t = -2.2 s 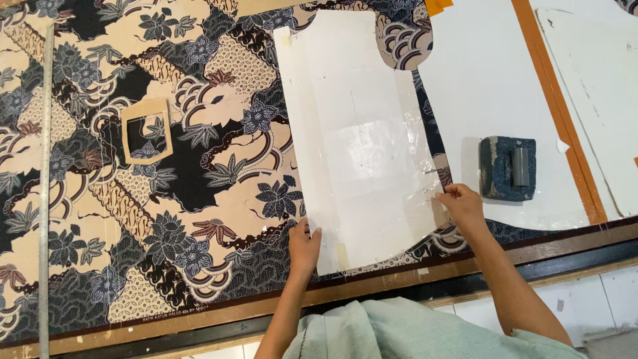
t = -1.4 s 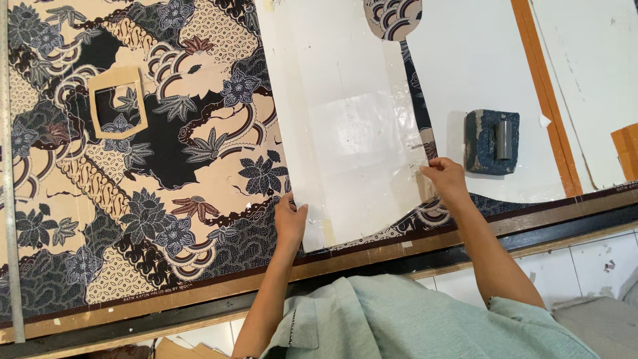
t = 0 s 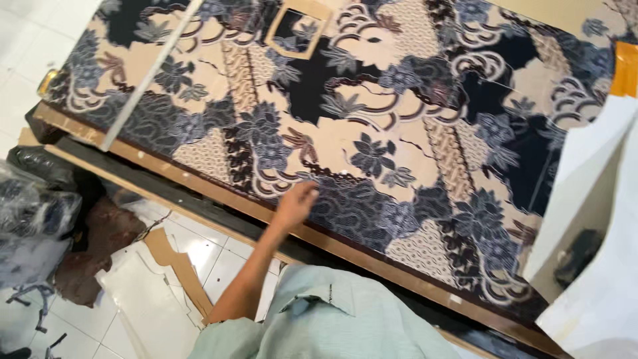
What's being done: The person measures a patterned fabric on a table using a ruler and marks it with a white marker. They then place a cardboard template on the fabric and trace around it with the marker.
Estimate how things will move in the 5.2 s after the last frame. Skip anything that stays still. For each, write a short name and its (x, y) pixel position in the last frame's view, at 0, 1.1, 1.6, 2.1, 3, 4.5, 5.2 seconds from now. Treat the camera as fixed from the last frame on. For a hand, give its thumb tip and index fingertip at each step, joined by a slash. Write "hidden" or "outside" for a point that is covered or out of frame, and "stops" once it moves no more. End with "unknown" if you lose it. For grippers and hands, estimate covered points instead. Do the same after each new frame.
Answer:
long metal ruler: (167, 48) hidden hidden hidden (373, 59) (431, 119) (433, 125)
white paper garment template: (608, 279) (549, 277) stops
right hand: (600, 259)/(603, 262) (347, 291)/(351, 292) (339, 274)/(343, 275) (328, 232)/(332, 230) (295, 168)/(326, 153) (360, 252)/(382, 239) (355, 269)/(376, 261)

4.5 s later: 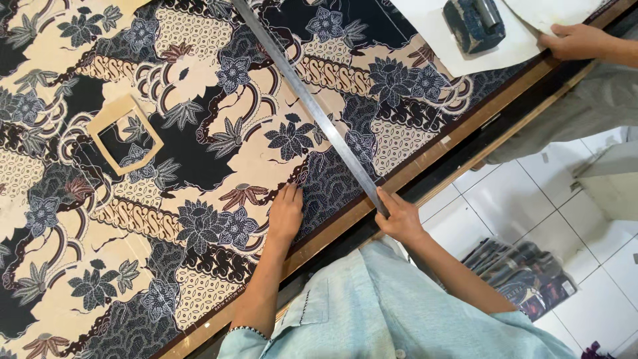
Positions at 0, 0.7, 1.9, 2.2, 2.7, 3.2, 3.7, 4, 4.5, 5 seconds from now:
long metal ruler: (297, 88) (304, 94) (502, 265) (495, 260) (348, 166) (315, 76) (310, 75) (310, 72) (320, 88) (323, 99)
left hand: (296, 203)/(299, 187) (323, 178)/(318, 168) outside (537, 299)/(550, 293) (373, 197)/(376, 194) (329, 115)/(330, 90) (322, 112)/(316, 98) (326, 109)/(317, 95) (324, 107)/(315, 93) (320, 106)/(311, 93)
right hand: (380, 213)/(379, 188) (392, 228)/(394, 206) outside outside (458, 288)/(460, 271) (391, 191)/(397, 175) (378, 178)/(384, 161) (375, 174)/(382, 158) (396, 184)/(403, 169) (405, 204)/(407, 187)

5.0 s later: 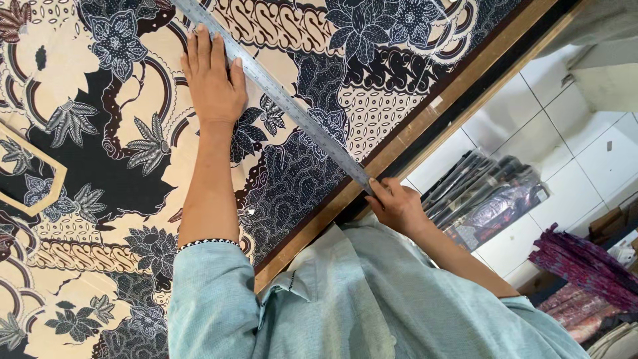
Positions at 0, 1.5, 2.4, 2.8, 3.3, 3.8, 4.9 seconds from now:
long metal ruler: (237, 55) (226, 43) (242, 58) (244, 63) (229, 48) (227, 43) (221, 40)
left hand: (236, 61)/(218, 36) (236, 60)/(218, 35) (239, 62)/(219, 36) (237, 61)/(216, 36) (239, 63)/(219, 37) (242, 63)/(222, 37) outside
right hand: (368, 200)/(371, 182) (364, 201)/(368, 184) (367, 200)/(372, 183) (367, 200)/(371, 182) (366, 204)/(371, 184) (369, 203)/(373, 184) (398, 164)/(400, 151)

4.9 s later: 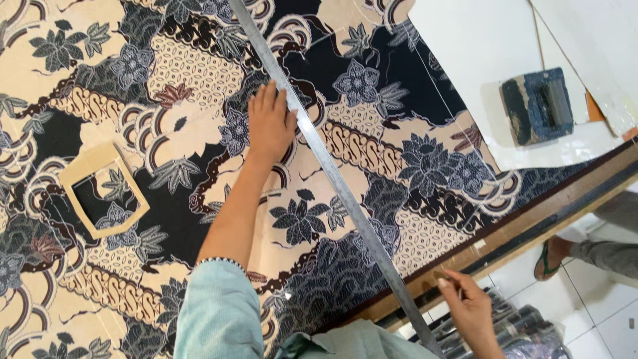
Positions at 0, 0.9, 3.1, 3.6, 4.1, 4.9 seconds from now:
long metal ruler: (321, 152) (312, 125) (302, 97) (304, 100) (309, 100) (328, 116)
white tailor's chalk: hidden (445, 231) hidden (270, 19) (266, 17) (268, 25)
left hand: (295, 114)/(282, 90) (286, 77)/(273, 55) (285, 68)/(270, 45) (287, 67)/(272, 44) (279, 64)/(275, 48) (263, 36)/(270, 21)
right hand: (443, 284)/(444, 273) (444, 237)/(443, 222) unknown

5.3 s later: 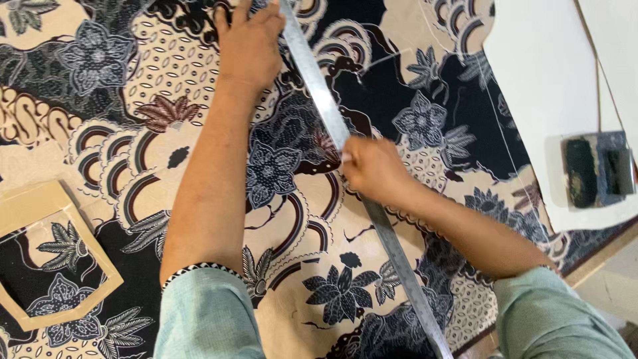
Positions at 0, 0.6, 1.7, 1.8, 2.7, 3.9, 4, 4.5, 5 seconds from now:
long metal ruler: (351, 165) (354, 189) (368, 229) (375, 234) (452, 296) (375, 263) (368, 260) (365, 251) (410, 301)
white tailor's chalk: (345, 158) (392, 219) (362, 234) (388, 292) outside (372, 268) (363, 259) (378, 285) outside
left hand: (269, 38)/(281, 21) (281, 55)/(269, 26) (328, 158)/(322, 131) (329, 156)/(327, 130) (335, 212)/(323, 182) (346, 228)/(320, 171) (343, 226)/(319, 167) (344, 220)/(324, 175) unknown
right hand: (350, 164)/(350, 163) (394, 220)/(393, 212) (366, 240)/(365, 239) (394, 295)/(393, 289) outside (372, 271)/(373, 260) (365, 263)/(364, 256) (381, 288)/(383, 286) outside

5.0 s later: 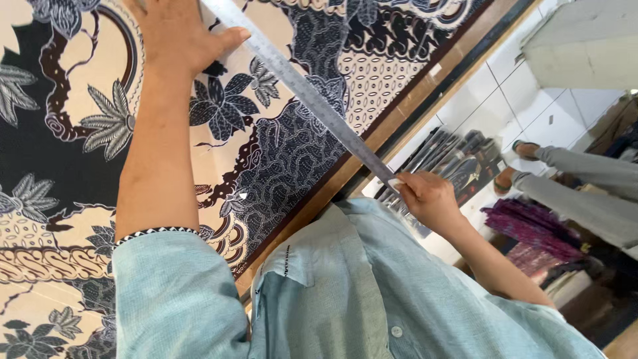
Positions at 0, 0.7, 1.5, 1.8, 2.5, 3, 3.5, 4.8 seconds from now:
long metal ruler: (254, 42) (303, 82) (184, 244) (91, 337) (5, 319) (14, 332) (72, 331) (72, 331)
white tailor's chalk: (396, 183) (420, 216) (436, 227) (360, 251) (384, 244) (455, 170) (491, 96) (450, 55)
right hand: (398, 187)/(398, 180) (421, 218)/(425, 215) (436, 226)/(433, 223) (364, 250)/(363, 248) (390, 238)/(389, 237) (463, 157)/(462, 152) (498, 89)/(497, 90) (450, 56)/(454, 48)

